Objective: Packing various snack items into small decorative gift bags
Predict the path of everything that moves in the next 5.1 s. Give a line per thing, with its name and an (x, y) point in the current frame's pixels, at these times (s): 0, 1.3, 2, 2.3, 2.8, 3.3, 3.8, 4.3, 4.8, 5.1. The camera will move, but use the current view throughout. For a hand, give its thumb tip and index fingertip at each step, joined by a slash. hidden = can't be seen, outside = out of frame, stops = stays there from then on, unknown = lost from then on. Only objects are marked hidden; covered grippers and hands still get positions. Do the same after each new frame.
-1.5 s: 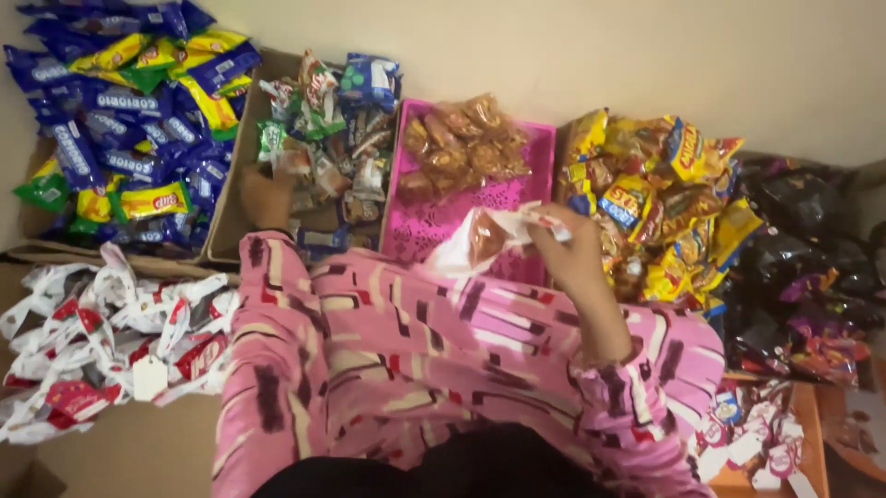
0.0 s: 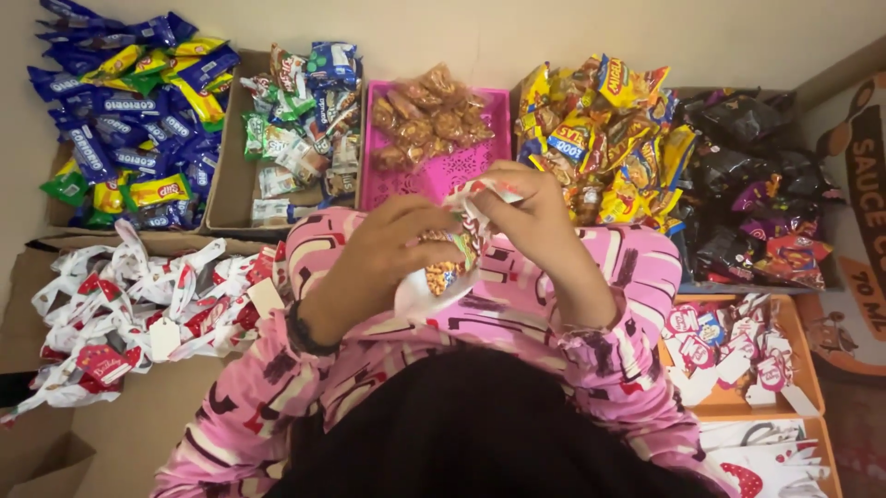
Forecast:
white strawberry-print gift bag: (443, 270) (419, 247) (404, 216) (410, 218) (409, 240) (455, 307) (461, 286) (490, 261) (581, 239) (637, 259)
nut-print snack packet: (450, 263) (419, 242) (405, 210) (406, 214) (416, 233) (468, 302) (464, 272) (489, 258) (579, 280) (631, 293)
dark blue cookie packet: hidden hidden hidden hidden (309, 213) (463, 284) (484, 256) (513, 253) hidden hidden
left hand: (452, 255)/(467, 246) (366, 272)/(369, 222) (195, 186)/(172, 187) (204, 170)/(200, 170) (263, 220)/(272, 198) (452, 279)/(454, 277) (426, 261)/(442, 252) (512, 308)/(466, 197) (555, 273)/(569, 206) (580, 290)/(601, 241)
right hand: (474, 199)/(463, 197) (445, 190)/(443, 197) (436, 165)/(432, 166) (440, 167)/(438, 171) (455, 186)/(451, 190) (481, 234)/(472, 234) (504, 219)/(493, 216) (543, 217)/(535, 209) (595, 257)/(617, 236) (651, 272)/(650, 281)

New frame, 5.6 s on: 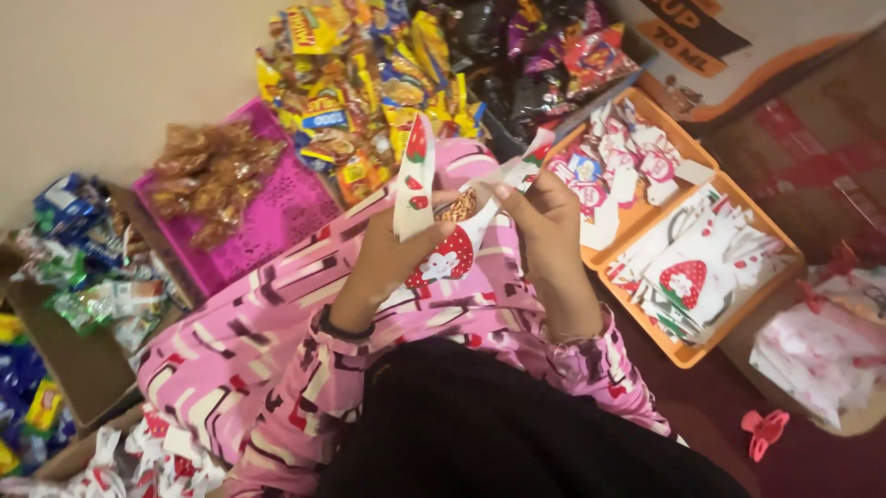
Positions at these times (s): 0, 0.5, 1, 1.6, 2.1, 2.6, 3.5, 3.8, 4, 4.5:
white strawberry-print gift bag: (443, 249) (502, 241) (481, 209) (476, 215) (472, 218) (464, 234) (500, 213) (521, 216) (509, 217) (495, 234)
nut-print snack packet: (457, 209) hidden hidden hidden hidden hidden hidden hidden hidden (499, 219)
small gift tag: hidden hidden hidden hidden (626, 181) (604, 154) (537, 197) hidden hidden hidden
left hand: (451, 232)/(448, 217) (515, 212)/(514, 230) (483, 183)/(497, 165) (472, 185)/(483, 169) (473, 189)/(486, 174) (461, 215)/(468, 212) (526, 208)/(523, 168) (509, 201)/(513, 196) (525, 211)/(520, 182) (481, 270)/(466, 183)
right hand: (490, 194)/(494, 179) (596, 173)/(606, 176) (641, 193)/(643, 201) (610, 196)/(612, 205) (657, 171)/(649, 175) (629, 155)/(628, 157) (541, 203)/(541, 193) (554, 199)/(567, 184) (551, 200)/(562, 187) (560, 191)/(563, 186)

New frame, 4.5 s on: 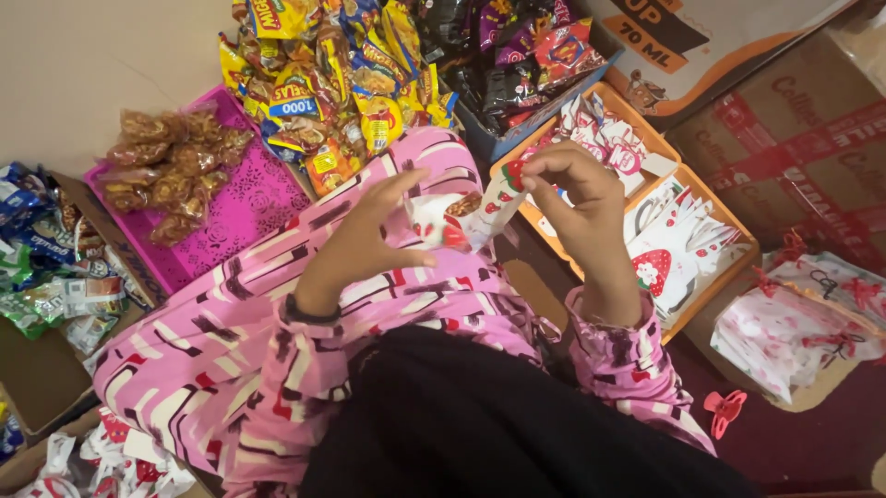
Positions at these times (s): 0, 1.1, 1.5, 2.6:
white strawberry-print gift bag: (460, 221) (448, 212) (450, 241) (432, 186)
left hand: (446, 258)/(431, 170) (411, 189)/(410, 185) (456, 219)/(452, 202) (385, 170)/(405, 169)
right hand: (524, 177)/(527, 173) (513, 170)/(520, 160) (457, 205)/(458, 167) (502, 189)/(491, 180)

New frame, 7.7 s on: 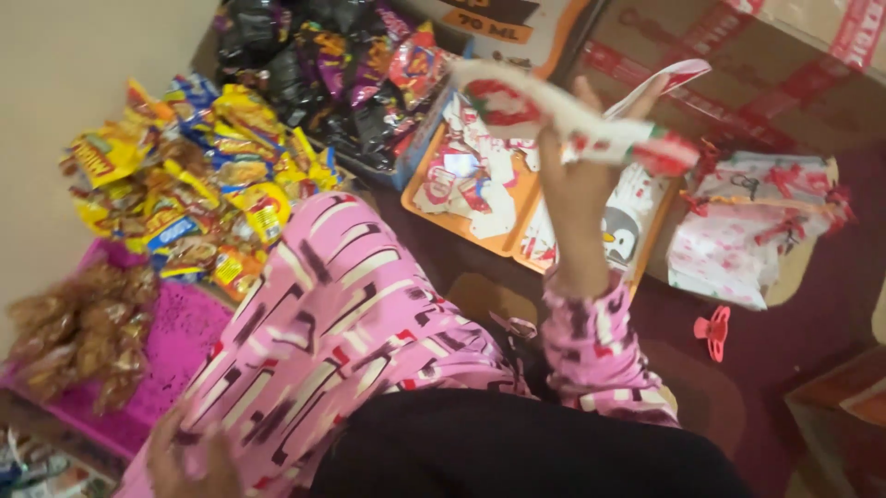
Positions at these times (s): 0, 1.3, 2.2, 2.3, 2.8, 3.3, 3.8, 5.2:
white strawberry-print gift bag: (554, 113) (246, 410) outside outside outside outside outside (34, 485)
clear-wrapped brown snack: hidden hidden hidden hidden hidden (147, 386) (35, 393) outside
left hand: (222, 459)/(197, 432) (210, 417)/(190, 420) outside outside outside outside outside outside
right hand: (543, 122)/(571, 88) (262, 390)/(262, 384) (171, 365)/(181, 349) (181, 367)/(173, 342) (118, 379)/(99, 371) (167, 387)/(114, 377) (48, 404)/(44, 390) outside

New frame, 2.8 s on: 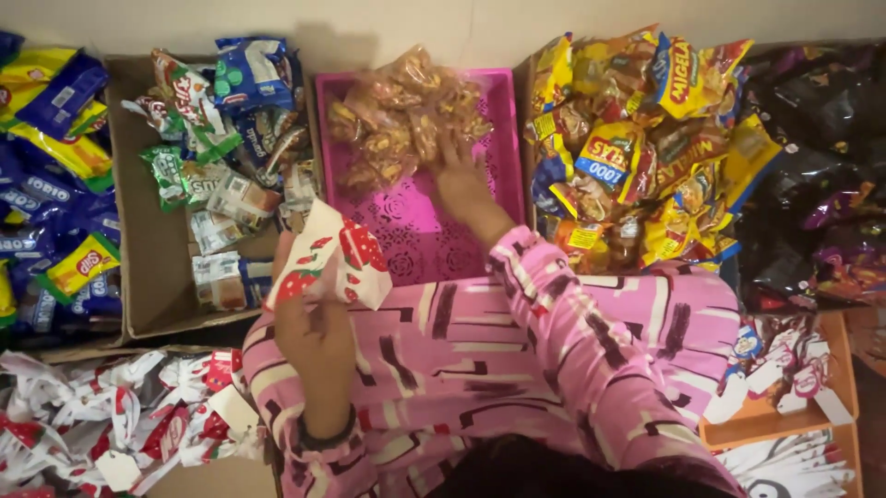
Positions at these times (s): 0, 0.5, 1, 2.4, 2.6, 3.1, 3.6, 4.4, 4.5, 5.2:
white strawberry-print gift bag: (336, 263) (376, 306) (426, 342) (562, 363) (568, 396) (551, 403) (496, 322) (448, 267) (444, 264) (470, 363)
clear-wrapped brown snack: hidden (436, 215) (550, 242) (576, 390) (569, 378) (554, 385) (470, 346) (461, 261) (456, 257) (473, 327)
blue and brown snack packet: (257, 281) (257, 281) (257, 281) (257, 281) (257, 281) (257, 281) (257, 281) (257, 281) (281, 292) outside
left hand: (329, 305)/(309, 276) (365, 315)/(334, 282) (404, 353)/(391, 312) (520, 381)/(552, 309) (524, 386)/(551, 310) (528, 392)/(575, 340) (475, 369)/(491, 363) (273, 249)/(263, 247) (274, 258)/(266, 254) (388, 424)/(386, 379)
right hand: (434, 191)/(426, 166) (442, 231)/(431, 185) (554, 265)/(545, 239) (581, 440)/(554, 418) (618, 412)/(606, 398) (582, 326)/(589, 304) (526, 296)/(518, 293) (515, 230)/(519, 235) (519, 229)/(521, 235) (525, 293)/(523, 292)

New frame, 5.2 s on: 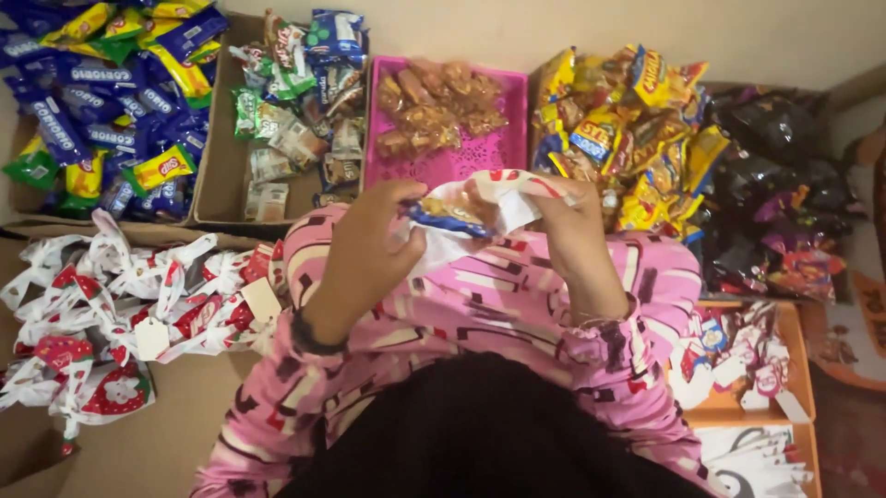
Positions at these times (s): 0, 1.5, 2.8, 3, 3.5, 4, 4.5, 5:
white strawberry-print gift bag: (478, 214) (450, 241) (434, 205) (434, 207) (520, 227) (583, 276) (680, 291) (739, 336)
blue and brown snack packet: (448, 217) hidden (388, 192) (390, 195) (492, 253) (640, 288) (735, 310) (885, 386)
yellow and green Siip packet: (162, 169) (162, 169) (197, 132) (245, 164) (474, 252) (565, 282) (701, 299) (773, 365)
left hand: (413, 231)/(421, 187) (444, 250)/(439, 246) (210, 155)/(181, 143) (268, 180)/(228, 158) (455, 279)/(455, 222) (563, 274)/(568, 221) (584, 281)/(554, 226) (700, 354)/(700, 276)
right hand: (525, 184)/(524, 183) (439, 270)/(431, 258) (504, 151)/(492, 162) (505, 155)/(491, 162) (566, 209)/(539, 228) (617, 279)/(590, 286) (756, 305)/(734, 300) (812, 366)/(819, 357)

